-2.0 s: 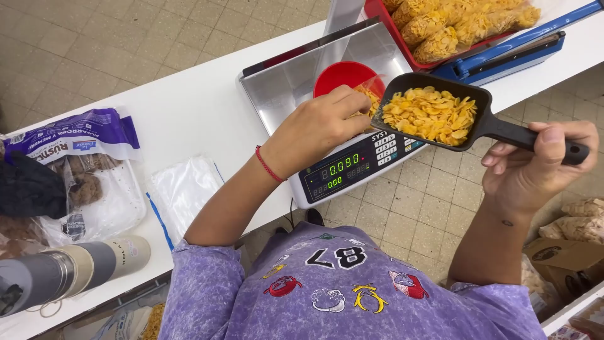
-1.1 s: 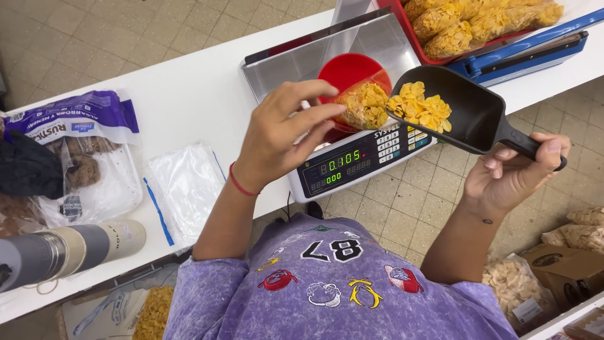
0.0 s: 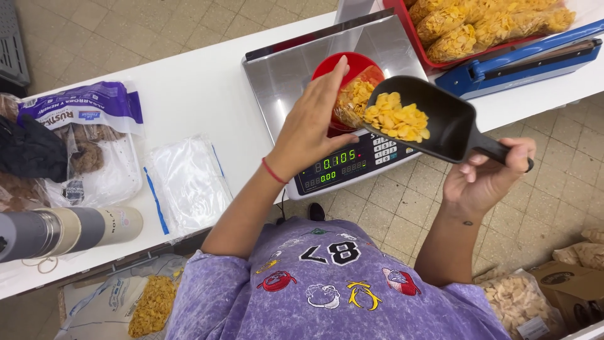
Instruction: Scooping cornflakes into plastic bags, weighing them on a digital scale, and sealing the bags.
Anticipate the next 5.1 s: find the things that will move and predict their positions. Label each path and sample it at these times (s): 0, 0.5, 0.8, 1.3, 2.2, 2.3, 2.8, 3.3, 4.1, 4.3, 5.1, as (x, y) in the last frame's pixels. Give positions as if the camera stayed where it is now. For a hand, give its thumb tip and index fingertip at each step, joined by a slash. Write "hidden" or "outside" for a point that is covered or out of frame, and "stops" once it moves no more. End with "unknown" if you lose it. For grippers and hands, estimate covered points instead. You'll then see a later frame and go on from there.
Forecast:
black plastic scoop: (430, 119) (431, 127) (420, 121) (414, 116) (416, 109) (419, 112) (443, 117) (460, 132) (239, 197) (235, 180) (250, 164)
clear bag of cornflakes: (355, 100) (361, 100) (366, 94) (368, 86) (362, 96) (365, 94) (356, 101) stops
left hand: (362, 144)/(345, 64) (358, 124)/(349, 67) (352, 118)/(355, 77) (351, 114)/(366, 79) (370, 121)/(378, 101) (370, 120)/(380, 103) (352, 104)/(346, 98) (322, 146)/(321, 119) (174, 194)/(186, 172) (191, 194)/(208, 172) (224, 181)/(208, 169)
right hand: (522, 152)/(505, 155) (518, 160)/(502, 160) (500, 157)/(486, 155) (486, 156)/(471, 147) (480, 150)/(466, 142) (485, 153)/(471, 143) (506, 160)/(494, 153) (525, 174)/(516, 164) (296, 231)/(281, 207) (272, 225)/(265, 201) (321, 227)/(313, 210)

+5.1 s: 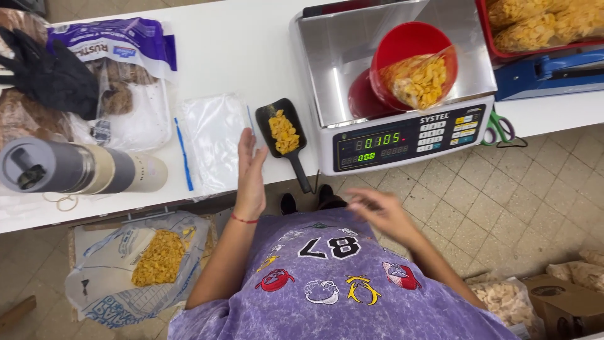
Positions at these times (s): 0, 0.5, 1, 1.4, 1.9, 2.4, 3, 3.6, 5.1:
clear bag of cornflakes: (416, 79) (415, 82) (455, 21) (340, 142) (337, 166) (343, 170) stops
left hand: (265, 145)/(245, 130) (318, 129)/(296, 93) (390, 124)/(357, 53) (332, 165)/(325, 115) (295, 151)/(320, 141) (307, 156)/(320, 144) (312, 160)/(327, 148) stops
right hand: (352, 207)/(346, 189) (452, 98)/(451, 89) outside (366, 102)/(368, 100) (314, 123)/(315, 127) (304, 127)/(304, 130) (305, 130)/(304, 132) (302, 130)/(302, 132) (311, 130)/(310, 134)

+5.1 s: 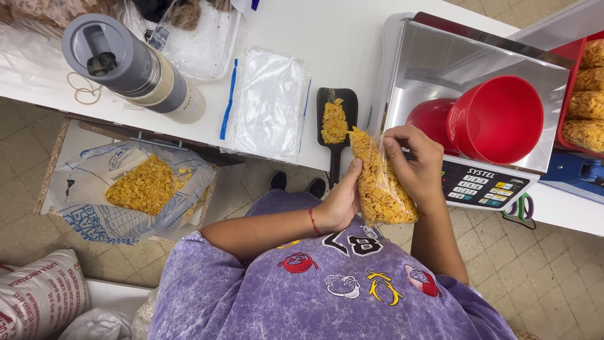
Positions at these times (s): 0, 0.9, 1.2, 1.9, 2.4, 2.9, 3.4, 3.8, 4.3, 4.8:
clear bag of cornflakes: (380, 179) (449, 156) (573, 118) (515, 127) (497, 141) (497, 141) (497, 141) (497, 141) (500, 140) outside
left hand: (359, 159)/(371, 154) (440, 184)/(478, 120) (551, 170)/outside (509, 160)/outside (476, 183)/(538, 63) (460, 198)/(522, 112) (496, 193)/(583, 111) (506, 180)/(579, 107) (526, 153)/(558, 130) outside
right hand: (387, 134)/(384, 138) (540, 192)/(542, 190) outside (577, 162)/(581, 161) (577, 209)/(593, 205) (556, 226)/(573, 220) (569, 228)/(601, 216) (528, 204)/(577, 177) (529, 164)/(548, 153) outside

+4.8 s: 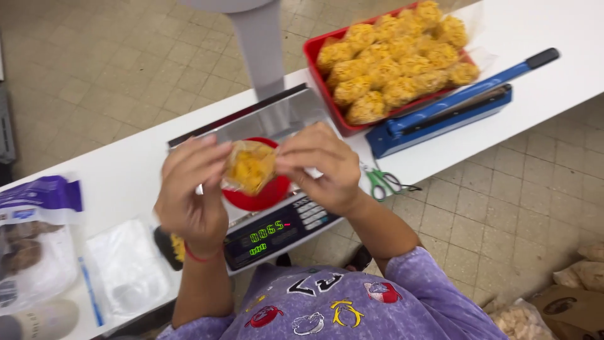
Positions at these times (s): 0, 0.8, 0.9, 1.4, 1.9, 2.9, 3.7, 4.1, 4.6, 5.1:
clear bag of cornflakes: (249, 168) (568, 166) (591, 145) outside (510, 28) (485, 41) (550, 36) hidden hidden hidden
left hand: (219, 172)/(226, 165) outside outside (480, 59)/(491, 55) (457, 66)/(454, 68) (521, 56)/(522, 46) (482, 132)/(502, 137) (397, 282)/(402, 278) (154, 302)/(139, 292) (130, 294)/(127, 279)
right hand: (273, 168)/(276, 162) (516, 201)/(491, 159) (544, 185)/(514, 139) outside (503, 47)/(488, 21) (486, 66)/(478, 34) (537, 178)/(494, 179) (398, 254)/(373, 271) outside (156, 335)/outside

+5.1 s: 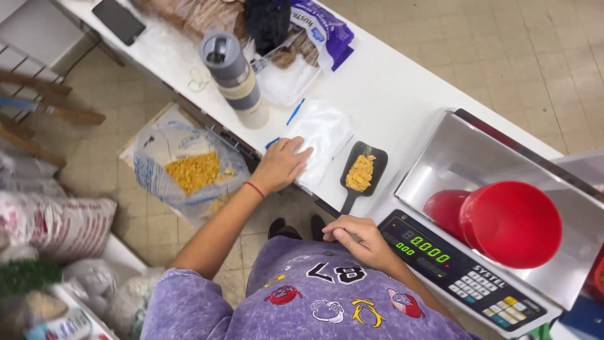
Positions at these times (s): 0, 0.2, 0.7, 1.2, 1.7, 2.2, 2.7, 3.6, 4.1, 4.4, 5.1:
empty clear plastic bag: hidden hidden (311, 141) (309, 136) (301, 155) (273, 197) (271, 203) (262, 261) (273, 269) (275, 290) (269, 298)
left hand: (306, 163)/(312, 151) (311, 145)/(318, 131) (313, 147)/(321, 134) (308, 153)/(315, 147) (278, 178)/(280, 151) (251, 209)/(279, 168) (251, 173)/(244, 182) (264, 253)/(276, 249) (279, 248)/(289, 247) (278, 278)/(268, 275) (272, 290)/(271, 292)
right hand: (335, 231)/(323, 233) (313, 217)/(303, 218) (274, 202)/(266, 202) (276, 195)/(270, 193) (287, 191)/(304, 177) (283, 224)/(286, 228) (305, 237)/(303, 236) (259, 246)/(263, 255) (292, 266)/(294, 259) (301, 276)/(298, 262) (289, 302)/(290, 296)

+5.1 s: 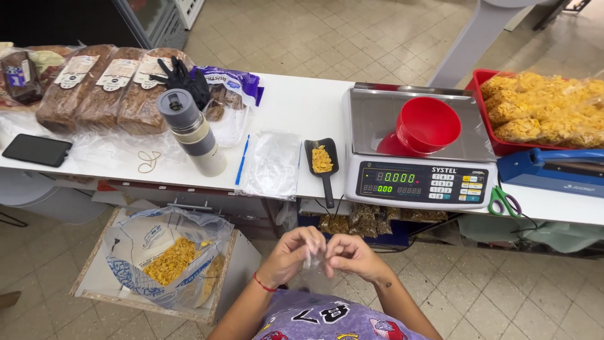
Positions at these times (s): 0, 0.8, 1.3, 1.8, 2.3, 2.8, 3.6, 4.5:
black plastic scoop: (322, 159) (322, 159) (322, 159) (322, 159) (322, 159) (322, 159) (319, 158) (174, 244)
empty clear plastic bag: (314, 264) (294, 267) (305, 276) (307, 270) (310, 274) (324, 268) (250, 252) (43, 253)
left hand: (313, 248)/(313, 253) (311, 248)/(311, 247) (311, 256)/(310, 257) (306, 243)/(312, 233) (311, 264)/(302, 218) (313, 262)/(316, 231) (253, 271)/(258, 267) (64, 263)/(58, 259)
right hand: (330, 262)/(328, 259) (315, 257)/(313, 260) (329, 255)/(326, 258) (328, 247)/(326, 257) (331, 273)/(319, 268) (326, 260)/(321, 261) (318, 187)/(325, 174) (195, 249)/(197, 239)

